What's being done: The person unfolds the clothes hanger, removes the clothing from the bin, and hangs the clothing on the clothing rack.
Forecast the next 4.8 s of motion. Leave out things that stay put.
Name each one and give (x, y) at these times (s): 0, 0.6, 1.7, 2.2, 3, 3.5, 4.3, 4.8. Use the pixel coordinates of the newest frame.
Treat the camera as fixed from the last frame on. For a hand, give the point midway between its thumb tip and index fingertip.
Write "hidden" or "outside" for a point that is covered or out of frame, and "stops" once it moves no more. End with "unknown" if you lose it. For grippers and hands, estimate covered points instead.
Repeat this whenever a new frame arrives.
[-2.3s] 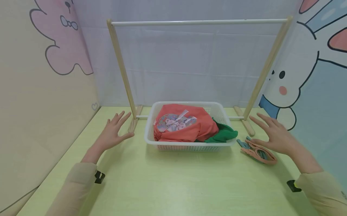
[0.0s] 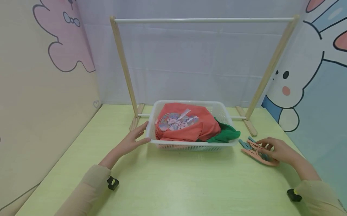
peach folding clothes hanger: (261, 155) (259, 153) (258, 136) (252, 121) (228, 108) (220, 103) (205, 106) (197, 109)
right hand: (255, 147) (255, 143) (256, 125) (257, 109) (235, 96) (229, 92) (214, 93) (205, 96)

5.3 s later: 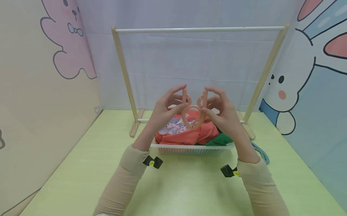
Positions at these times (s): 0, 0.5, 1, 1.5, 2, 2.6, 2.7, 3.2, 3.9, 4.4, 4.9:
peach folding clothes hanger: (194, 114) (195, 117) (192, 121) (188, 117) (190, 108) (191, 104) (191, 102) (188, 96) (191, 102) stops
left hand: (184, 96) (184, 97) (173, 94) (164, 91) (157, 92) (165, 106) (166, 108) (168, 109) (173, 114) stops
right hand: (203, 100) (206, 100) (215, 100) (217, 107) (224, 105) (228, 104) (228, 104) (223, 108) (216, 112) (214, 114) (219, 109)

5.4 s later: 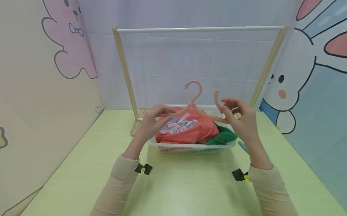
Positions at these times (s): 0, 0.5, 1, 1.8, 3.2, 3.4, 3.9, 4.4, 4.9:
peach folding clothes hanger: (192, 104) (193, 107) (187, 105) (185, 104) (176, 93) (176, 93) (182, 94) (185, 96) (185, 99)
left hand: (173, 116) (174, 118) (168, 115) (166, 113) (160, 106) (160, 106) (165, 107) (168, 109) (169, 111)
right hand: (222, 104) (217, 101) (232, 99) (234, 105) (239, 110) (239, 110) (226, 109) (221, 110) (221, 112)

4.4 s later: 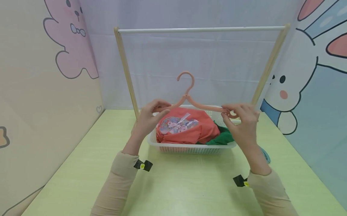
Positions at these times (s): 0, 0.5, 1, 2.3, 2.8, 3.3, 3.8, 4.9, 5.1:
peach folding clothes hanger: (186, 96) (186, 99) (187, 102) (190, 101) (189, 107) (189, 105) (192, 101) stops
left hand: (169, 109) (170, 111) (168, 113) (158, 100) (160, 105) (157, 102) (150, 98) (153, 112) (153, 112)
right hand: (222, 110) (222, 112) (221, 114) (225, 114) (224, 116) (226, 115) (227, 113) stops

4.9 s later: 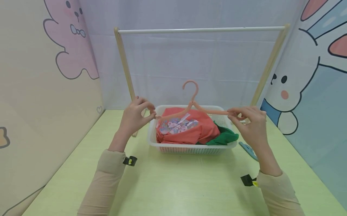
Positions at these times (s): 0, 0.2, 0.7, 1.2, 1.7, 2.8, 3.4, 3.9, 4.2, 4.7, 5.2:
peach folding clothes hanger: (192, 103) (194, 101) (195, 101) (196, 101) (195, 100) (196, 101) (195, 100) (195, 99) (195, 98) (197, 97) (206, 96)
left hand: (153, 112) (153, 112) (157, 119) (156, 118) (153, 113) (154, 113) (153, 112) (153, 112) (153, 111) (153, 109) (146, 109)
right hand: (228, 114) (229, 113) (231, 113) (231, 115) (227, 120) (225, 124) (224, 122) (225, 121) (226, 120) (229, 119) (237, 120)

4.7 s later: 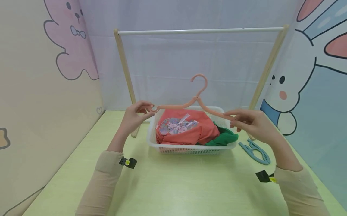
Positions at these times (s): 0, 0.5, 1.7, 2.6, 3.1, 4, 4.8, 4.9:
peach folding clothes hanger: (197, 98) (206, 96) (210, 93) (212, 92) (220, 86) (229, 78) stops
coral red shirt with cartoon print: (185, 127) (185, 127) (185, 127) (186, 127) (181, 126) (172, 114) (178, 126) (178, 126)
left hand: (153, 110) (145, 109) (167, 137) (169, 135) (160, 109) (159, 80) (174, 111) (172, 111)
right hand: (228, 120) (236, 120) (239, 120) (241, 119) (247, 115) (253, 111) stops

